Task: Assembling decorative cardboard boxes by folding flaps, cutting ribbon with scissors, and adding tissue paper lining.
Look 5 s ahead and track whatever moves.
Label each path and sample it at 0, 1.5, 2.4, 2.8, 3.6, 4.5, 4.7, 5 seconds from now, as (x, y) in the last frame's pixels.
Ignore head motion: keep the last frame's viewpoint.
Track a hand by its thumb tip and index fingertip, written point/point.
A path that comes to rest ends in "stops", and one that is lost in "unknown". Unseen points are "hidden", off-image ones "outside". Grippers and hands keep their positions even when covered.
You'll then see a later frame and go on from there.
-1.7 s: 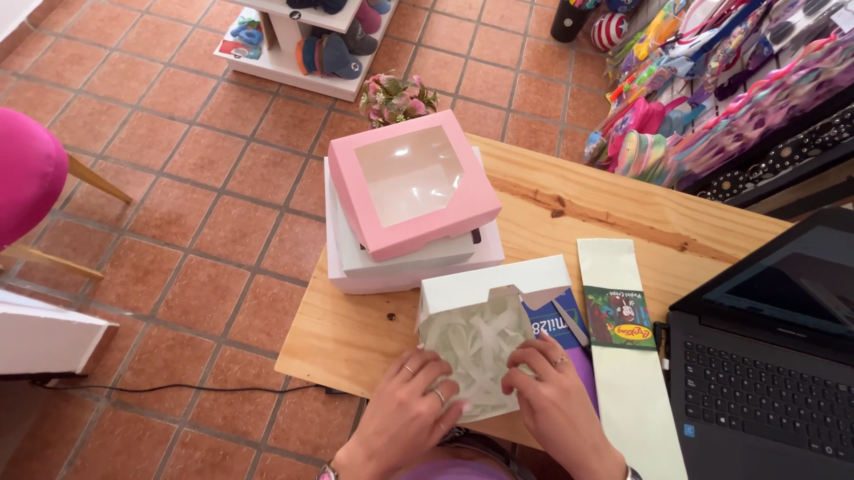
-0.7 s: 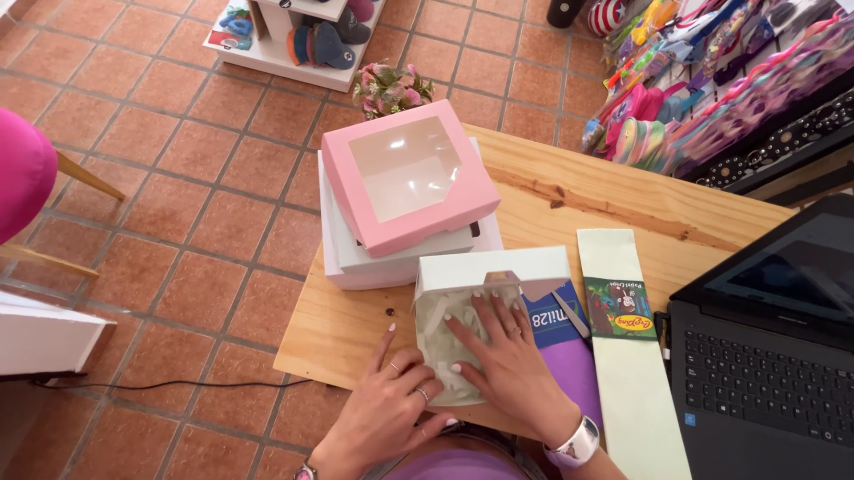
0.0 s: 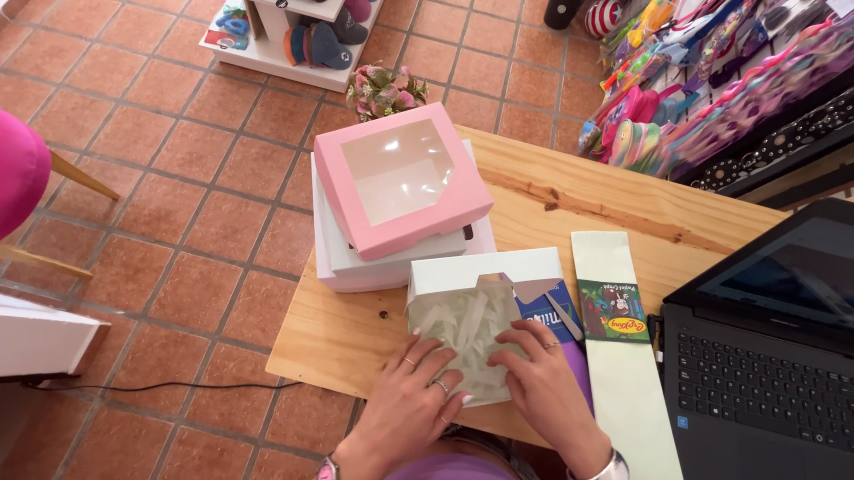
pale green window box with shredded paper: (470, 331) (472, 345) (475, 352) (470, 351) (470, 350) (502, 395) (479, 407) (493, 421)
left hand: (467, 394)/(457, 375) (409, 306)/(433, 278) (451, 422)/(461, 407) (420, 414)/(414, 389) (425, 415)/(412, 375) (450, 435)/(427, 344) (440, 382)/(415, 324) (465, 380)/(459, 376)
right hand: (514, 365)/(493, 364) (556, 298)/(550, 256) (547, 406)/(536, 372) (525, 410)/(521, 365) (513, 404)/(517, 365) (561, 384)/(561, 334) (537, 399)/(544, 331) (550, 384)/(530, 368)

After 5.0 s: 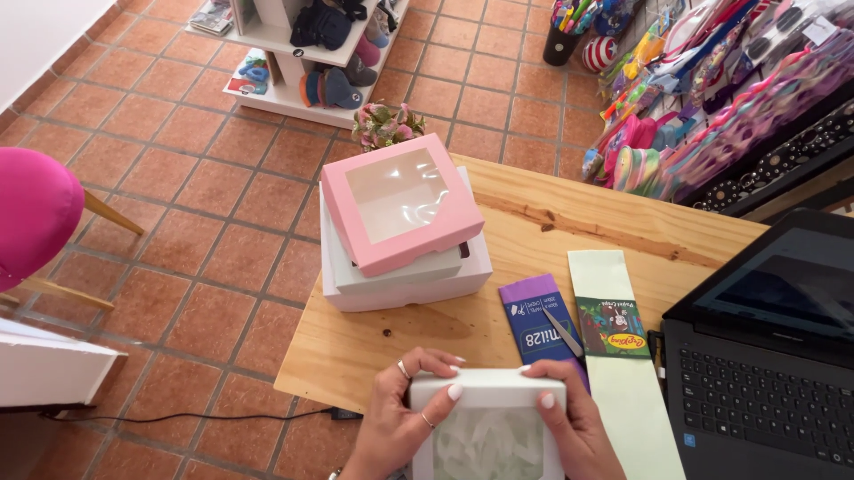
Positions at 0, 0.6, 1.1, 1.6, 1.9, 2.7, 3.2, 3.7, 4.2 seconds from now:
pale green window box with shredded paper: (487, 429) (502, 404) (706, 328) (490, 208) (405, 214) (400, 210) stops
pink window box: (402, 201) (402, 201) (404, 216) (456, 397) (447, 410) (462, 371) (468, 373) (462, 380) (436, 386)
left hand: (458, 386)/(452, 383) (458, 342)/(453, 316) (383, 281)/(388, 246) (393, 454)/(415, 437) (417, 455)/(425, 450) (438, 434)/(442, 417) (455, 447)/(451, 415) (454, 453)/(436, 403) (396, 360)/(404, 338)
right hand: (543, 393)/(525, 379) (556, 429)/(576, 365) (765, 387)/(756, 325) (553, 237)/(563, 195) (461, 217)/(463, 185) (543, 425)/(547, 370) (522, 425)/(535, 376) (509, 425)/(514, 406) (505, 448)/(515, 375)

